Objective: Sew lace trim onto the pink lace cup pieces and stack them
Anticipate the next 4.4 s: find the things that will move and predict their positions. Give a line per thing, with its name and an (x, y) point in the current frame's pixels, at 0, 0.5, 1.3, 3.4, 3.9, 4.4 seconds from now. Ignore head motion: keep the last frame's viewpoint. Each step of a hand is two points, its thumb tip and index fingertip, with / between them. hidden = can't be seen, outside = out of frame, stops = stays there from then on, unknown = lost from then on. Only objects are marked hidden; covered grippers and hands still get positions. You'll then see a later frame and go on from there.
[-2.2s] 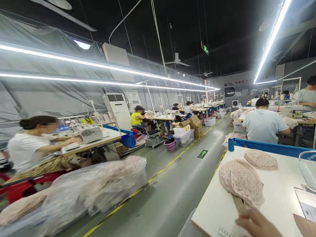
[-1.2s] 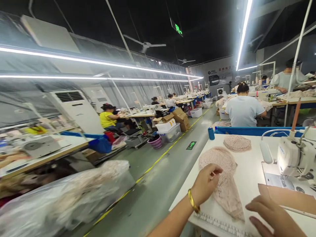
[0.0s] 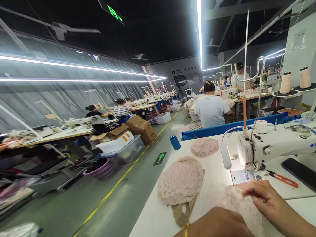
pink lace cup piece: (239, 207) (242, 215) (242, 209) (243, 200) stops
left hand: outside (240, 193)/(240, 191) (238, 189)/(238, 188) (234, 177)/(235, 183) (235, 183)/(236, 184) (244, 180)/(241, 176)
right hand: (247, 194)/(241, 196) (257, 207)/(254, 211) (258, 209)/(253, 211) unknown

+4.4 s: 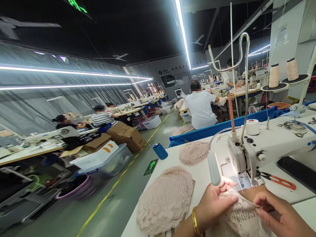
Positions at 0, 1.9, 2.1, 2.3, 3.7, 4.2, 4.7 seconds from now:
pink lace cup piece: (241, 216) (245, 214) (246, 214) (247, 215) (251, 222) (252, 224) (249, 216)
right hand: (256, 207)/(254, 211) (246, 204)/(249, 206) (247, 204)/(251, 209) (248, 204)/(253, 211) unknown

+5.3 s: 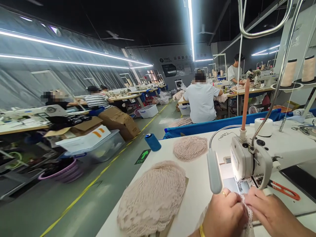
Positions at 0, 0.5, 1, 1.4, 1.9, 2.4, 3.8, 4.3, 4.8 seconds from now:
pink lace cup piece: (245, 214) (246, 209) (246, 208) (244, 205) (241, 198) (239, 191) (239, 192) (235, 185) (237, 186)
left hand: (244, 210)/(241, 214) (244, 207)/(241, 208) (243, 206)/(240, 205) (244, 207)/(239, 201) (239, 212)/(239, 216) (231, 191)/(234, 196) (242, 199)/(236, 204) (236, 189)/(231, 194) (237, 189)/(233, 192)
right hand: (254, 202)/(247, 210) (257, 205)/(244, 200) (258, 202)/(243, 197) (259, 199)/(243, 191) (253, 209)/(246, 206) (249, 194)/(245, 198) (247, 191)/(246, 199) (276, 181)/(272, 183) (258, 197)/(249, 194)

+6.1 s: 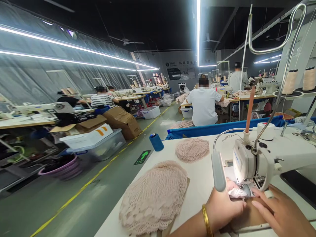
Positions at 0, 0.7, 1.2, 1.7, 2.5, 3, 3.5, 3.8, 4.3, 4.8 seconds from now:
pink lace cup piece: (237, 192) (239, 196) (240, 196) (240, 197) (242, 205) (242, 201) (241, 199) (240, 198) (240, 196) (239, 192)
left hand: (242, 208)/(237, 200) (239, 205)/(238, 204) (239, 205)/(240, 205) (240, 205)/(239, 203) (245, 230)/(243, 233) (242, 217)/(242, 219) (244, 223)/(242, 226) (243, 215)/(241, 218) (243, 209)/(241, 213) (241, 202)/(239, 208)
right hand: (260, 199)/(254, 195) (252, 197)/(245, 198) (251, 200)/(244, 201) unknown

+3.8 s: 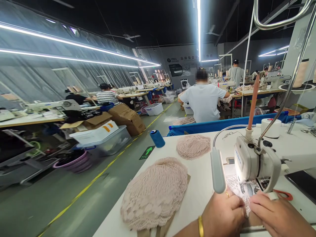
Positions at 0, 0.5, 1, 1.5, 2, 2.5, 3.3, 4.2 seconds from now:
pink lace cup piece: (241, 196) (241, 194) (240, 191) (240, 188) (243, 206) (246, 205) (252, 200) (250, 197)
left hand: (244, 214)/(242, 217) (245, 208)/(242, 212) (242, 202)/(240, 206) (236, 197)/(238, 196) (230, 195)/(231, 192) (236, 201)/(232, 193) (252, 236)/(245, 212) (246, 223)/(242, 214)
right hand: (266, 211)/(251, 212) (267, 207)/(249, 205) (265, 204)/(245, 196) (258, 211)/(241, 207) (266, 205)/(255, 206) (256, 204)/(247, 194) (270, 202)/(253, 201) (267, 213)/(254, 217)

